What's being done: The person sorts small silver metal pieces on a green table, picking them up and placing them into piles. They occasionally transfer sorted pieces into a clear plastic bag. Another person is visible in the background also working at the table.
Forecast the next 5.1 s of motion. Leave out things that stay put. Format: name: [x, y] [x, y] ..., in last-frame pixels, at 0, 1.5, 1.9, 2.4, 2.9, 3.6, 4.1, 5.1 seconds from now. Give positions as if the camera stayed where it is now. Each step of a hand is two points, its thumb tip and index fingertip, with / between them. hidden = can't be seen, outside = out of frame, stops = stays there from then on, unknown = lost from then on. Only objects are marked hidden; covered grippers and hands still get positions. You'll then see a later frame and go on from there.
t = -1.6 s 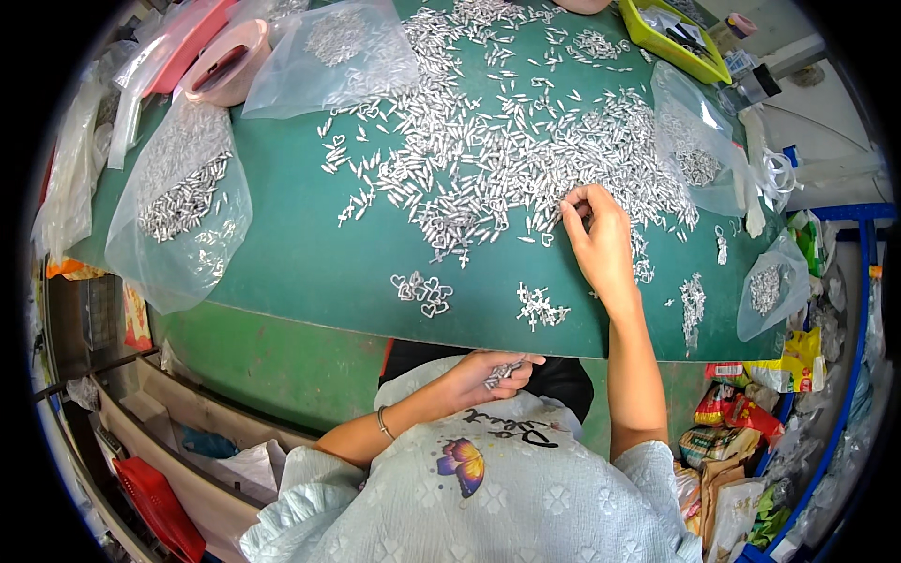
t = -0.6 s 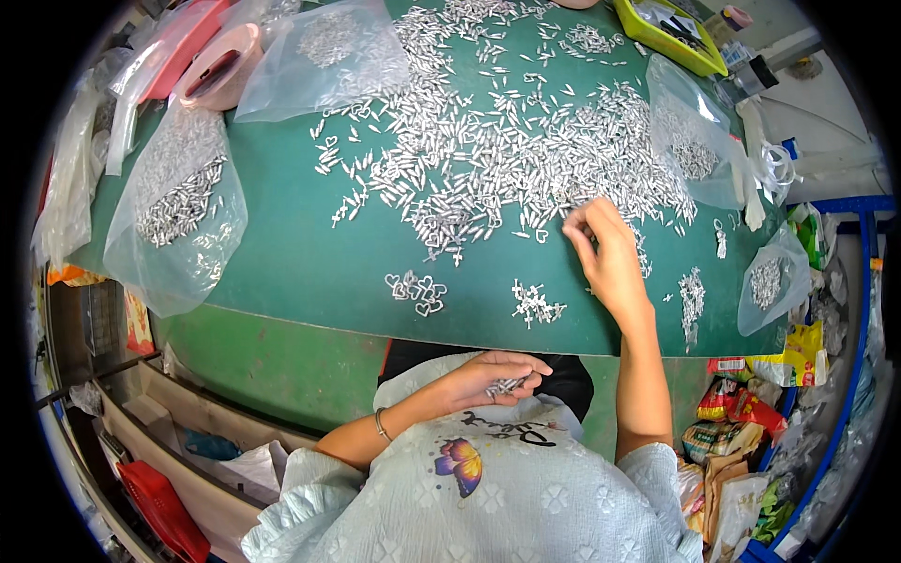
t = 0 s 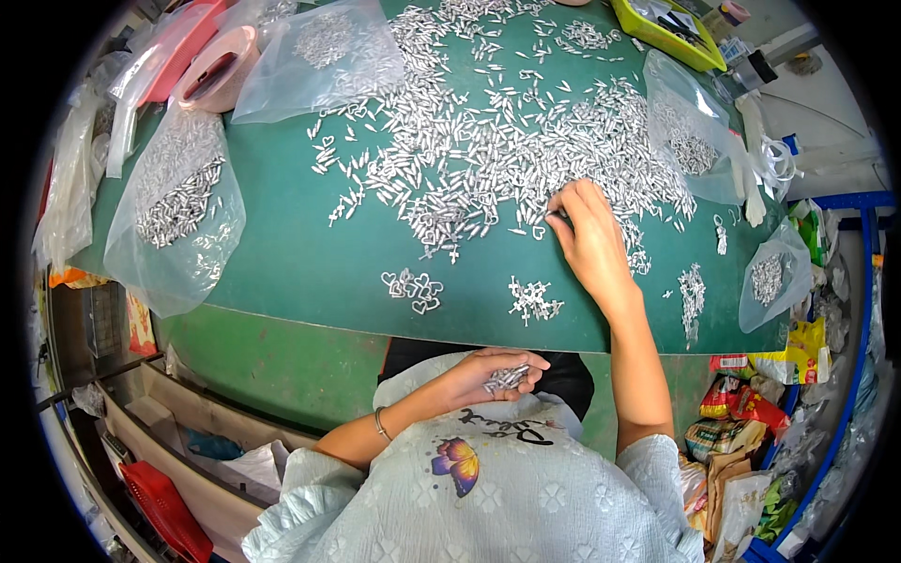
handful of bullet-shaped silver pieces: [507, 377] [502, 378] [496, 371] [501, 373] [498, 375] [495, 387] [498, 325] [503, 292]
left hand: [527, 354]/[546, 366] [521, 362]/[542, 363] [512, 348]/[538, 362] [508, 334]/[536, 366] [507, 334]/[543, 365] [511, 378]/[542, 385] [496, 283]/[532, 283] [497, 256]/[521, 246]
right hand: [554, 221]/[556, 210] [555, 209]/[561, 202] [557, 215]/[563, 210] [551, 229]/[556, 223] [529, 314]/[531, 301] [541, 219]/[547, 215] [551, 226]/[561, 222] [533, 256]/[537, 248]

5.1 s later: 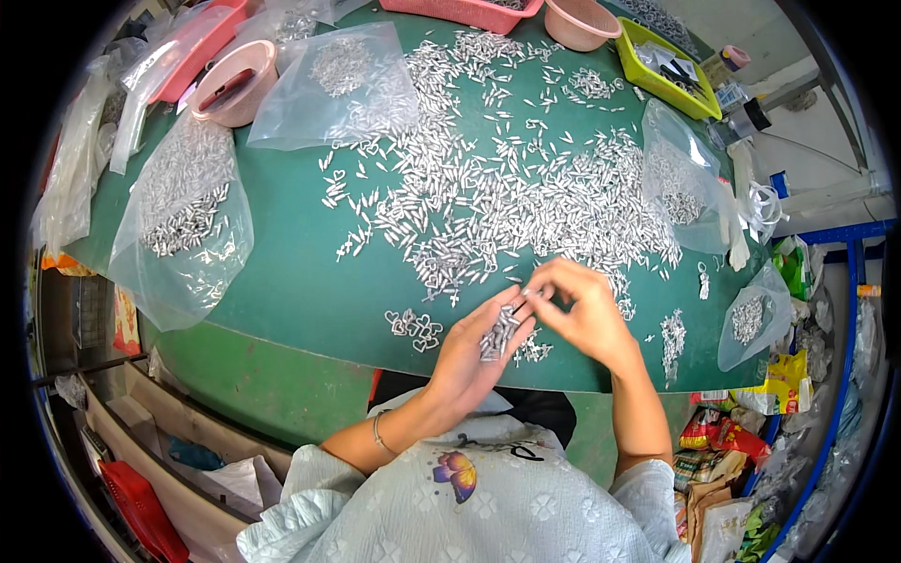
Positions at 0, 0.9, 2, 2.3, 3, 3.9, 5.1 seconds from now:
handful of bullet-shaped silver pieces: [498, 334] [498, 329] [505, 327] [296, 295] hidden hidden hidden
left hand: [495, 301]/[517, 291] [494, 293]/[514, 285] [504, 293]/[526, 285] [277, 269]/[283, 252] [499, 351]/[523, 326] [558, 340]/[575, 322] [541, 323]/[542, 317]
right hand: [528, 303]/[533, 295] [545, 274]/[544, 260] [569, 264]/[570, 253] [556, 300]/[554, 280] [627, 328]/[634, 317] [607, 332]/[615, 322] [559, 355]/[566, 341]

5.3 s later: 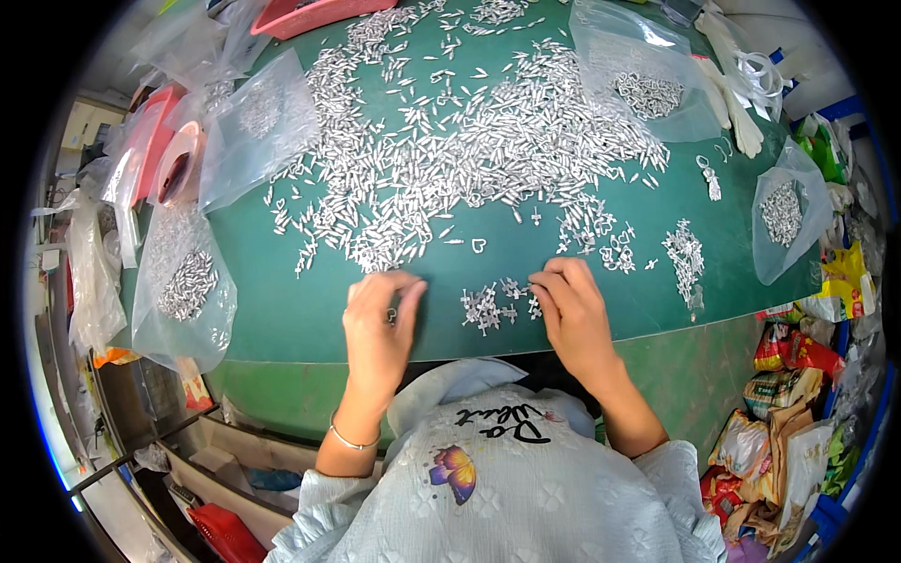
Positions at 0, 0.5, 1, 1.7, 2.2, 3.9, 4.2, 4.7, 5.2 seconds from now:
bunch of heart-shaped silver pieces: [391, 315] [391, 315] [374, 322] [415, 361] [437, 382] [421, 389] [417, 394] [437, 396] [412, 345]
left hand: [418, 288]/[413, 285] [355, 298]/[358, 289] [353, 316]/[354, 299] [418, 341]/[448, 334] [438, 355]/[458, 356] [415, 357]/[448, 350] [410, 360]/[436, 361] [430, 366]/[464, 359] [398, 318]/[433, 292]
right hand: [537, 292]/[537, 277] [594, 253]/[603, 228] [487, 332]/[482, 304] [421, 414]/[392, 391] [394, 273]/[387, 260] [426, 341]/[416, 335] [407, 301]/[396, 276] [433, 226]/[426, 213] [454, 224]/[448, 214]

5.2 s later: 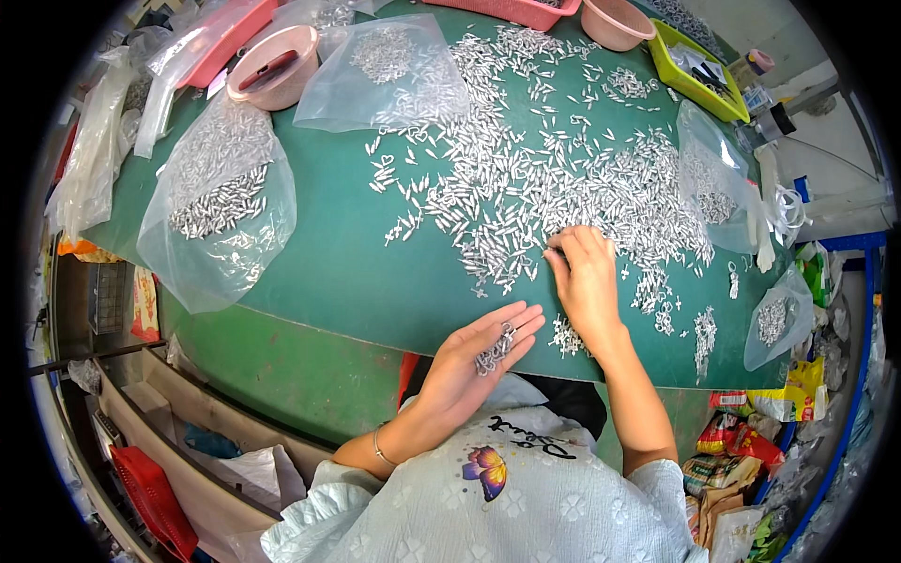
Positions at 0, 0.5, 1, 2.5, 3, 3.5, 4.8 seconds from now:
bunch of heart-shaped silver pieces: [494, 350] [489, 347] [491, 345] [494, 348] [502, 331] [514, 326] [528, 321]
left hand: [500, 321]/[524, 306] [492, 319]/[512, 307] [494, 314]/[519, 301] [503, 316]/[522, 306] [504, 297]/[525, 284] [524, 298]/[543, 281] [537, 288]/[552, 280]
right hand: [554, 252]/[554, 243] [531, 271]/[533, 264] [533, 282]/[536, 274] [545, 254]/[540, 241] [541, 295]/[535, 279] [578, 233]/[580, 224] [587, 253]/[589, 238]

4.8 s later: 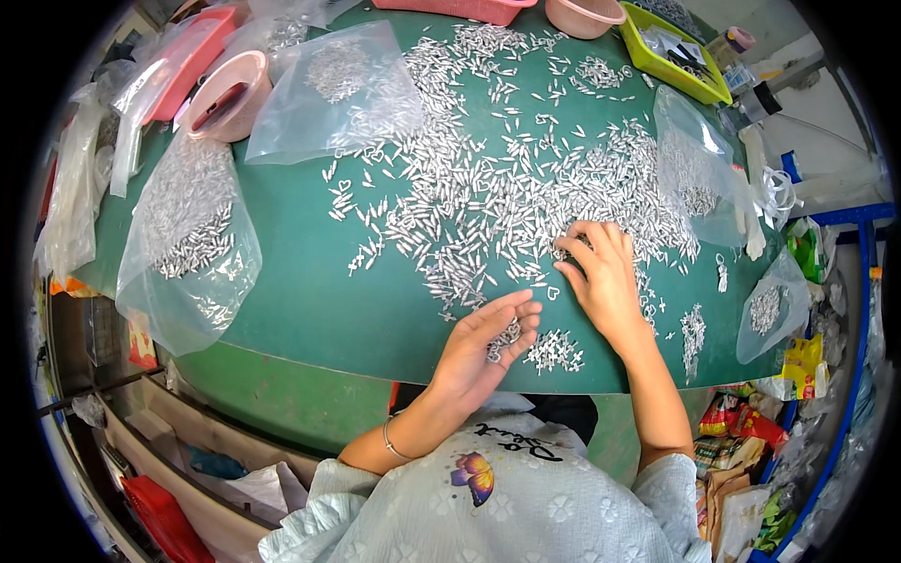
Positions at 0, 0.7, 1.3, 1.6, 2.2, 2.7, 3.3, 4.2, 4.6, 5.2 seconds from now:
bunch of heart-shaped silver pieces: [503, 339] [512, 332] [515, 335] [518, 340] [525, 352] [517, 345] [536, 338] [548, 336] [557, 331] [563, 325]
right hand: [563, 262]/[564, 246] [571, 274]/[576, 256] [593, 272]/[591, 261] [607, 277]/[605, 263] [561, 275]/[575, 231] [607, 247]/[609, 229] [615, 262]/[620, 257] [629, 263]/[630, 259] [618, 289]/[622, 277] [611, 287]/[612, 276]

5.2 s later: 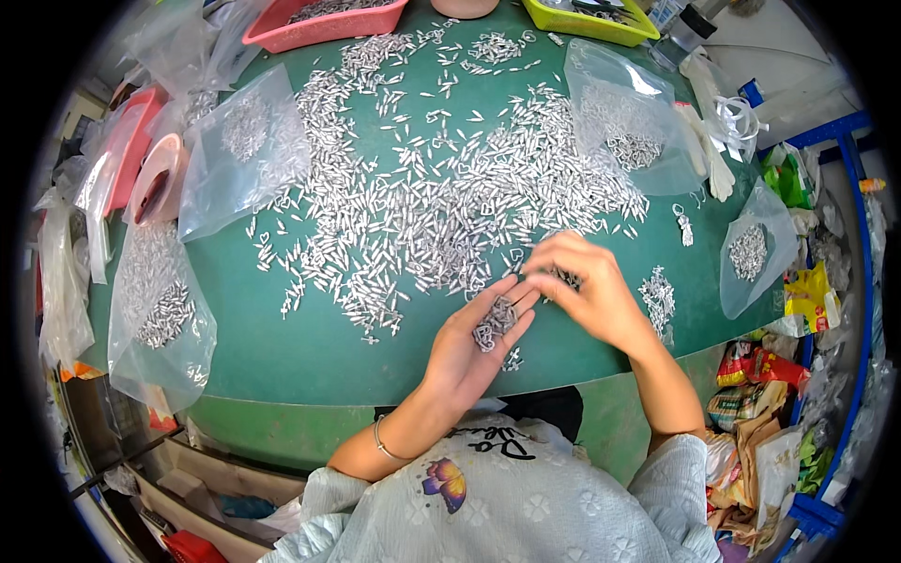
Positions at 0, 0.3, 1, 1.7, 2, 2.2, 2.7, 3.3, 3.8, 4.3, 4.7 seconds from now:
bunch of heart-shaped silver pieces: [494, 324] [474, 335] [473, 337] [474, 338] [465, 328] [467, 335] [462, 342] [446, 335] [441, 344] [430, 360] [437, 354]
left hand: [487, 289]/[512, 284] [472, 296]/[492, 297] [468, 299]/[496, 296] [470, 304]/[494, 294] [456, 295]/[479, 284] [456, 307]/[482, 296] [462, 320]/[477, 295] [439, 303]/[459, 286] [431, 310]/[454, 302] [428, 326]/[447, 310] [429, 327]/[450, 309]
right hand: [534, 274]/[533, 263] [524, 266]/[522, 253] [529, 257]/[529, 245] [492, 219]/[496, 204] [484, 275]/[485, 264] [481, 251]/[479, 242] [473, 252]/[477, 246] [475, 296]/[470, 286] [467, 275]/[466, 265] [476, 285]/[465, 270] [492, 289]/[486, 277]

